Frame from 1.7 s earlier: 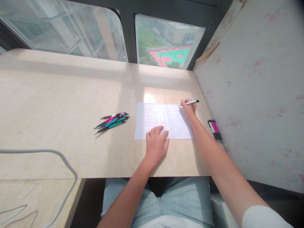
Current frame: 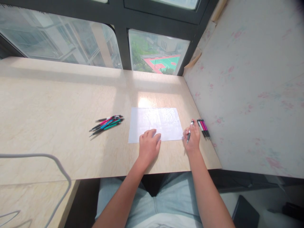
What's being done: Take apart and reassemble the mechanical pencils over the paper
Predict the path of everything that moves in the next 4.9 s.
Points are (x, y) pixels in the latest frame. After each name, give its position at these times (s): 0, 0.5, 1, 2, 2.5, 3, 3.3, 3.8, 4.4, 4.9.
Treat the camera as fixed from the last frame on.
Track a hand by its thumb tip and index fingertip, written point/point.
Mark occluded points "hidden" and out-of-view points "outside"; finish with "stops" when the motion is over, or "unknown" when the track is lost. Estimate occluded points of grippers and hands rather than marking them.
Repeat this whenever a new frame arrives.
white mechanical pencil with black grip: (190, 131) (191, 133) (191, 133) (194, 138) (197, 130) (196, 127) (196, 127) (198, 127) (199, 128) (199, 130)
right hand: (192, 124)/(192, 120) (193, 125)/(192, 121) (194, 125)/(193, 121) (193, 132)/(189, 129) (196, 131)/(197, 133) (197, 128)/(198, 129) (197, 128)/(198, 130) (200, 128)/(200, 130) (200, 130)/(200, 131) (196, 130)/(194, 129)

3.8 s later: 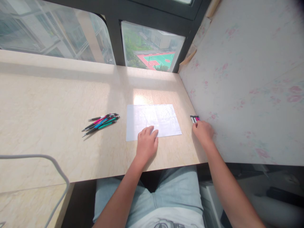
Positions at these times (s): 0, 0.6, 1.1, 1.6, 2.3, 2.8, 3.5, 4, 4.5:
blue mechanical pencil: (99, 125) (99, 125) (99, 125) (99, 125) (99, 125) (101, 127) (139, 132) (154, 133) (155, 133)
black pencil grip section: hidden hidden hidden hidden hidden hidden (150, 136) (163, 133) (164, 134)
left hand: (156, 138)/(159, 133) (156, 138)/(158, 133) (156, 138)/(159, 133) (156, 139)/(160, 134) (96, 132)/(97, 125) (96, 132)/(99, 128) (144, 133)/(139, 128) (156, 133)/(155, 131) (157, 133)/(155, 131)
right hand: (195, 125)/(196, 126) (196, 126)/(196, 127) (192, 127)/(190, 126) (174, 132)/(171, 129) (173, 133)/(171, 130) (173, 133)/(170, 130) (175, 132)/(172, 128) (166, 132)/(164, 134) (168, 133)/(166, 135)

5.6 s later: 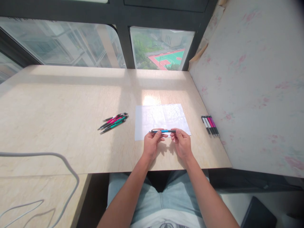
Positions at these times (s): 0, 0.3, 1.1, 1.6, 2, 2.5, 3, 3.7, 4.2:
right hand: (177, 130)/(172, 130) (174, 133)/(169, 131) (175, 132)/(173, 140) (174, 133)/(174, 141) (174, 133)/(172, 142) (173, 134)/(172, 140) (173, 135)/(171, 140) (174, 137)/(175, 134) (180, 135)/(180, 133)

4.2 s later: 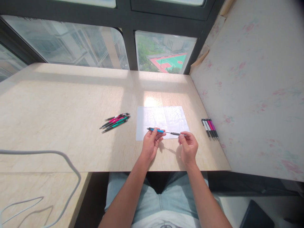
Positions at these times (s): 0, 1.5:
black pencil grip section: (175, 134) (177, 121)
right hand: (180, 136)/(180, 134) (179, 125)/(179, 125)

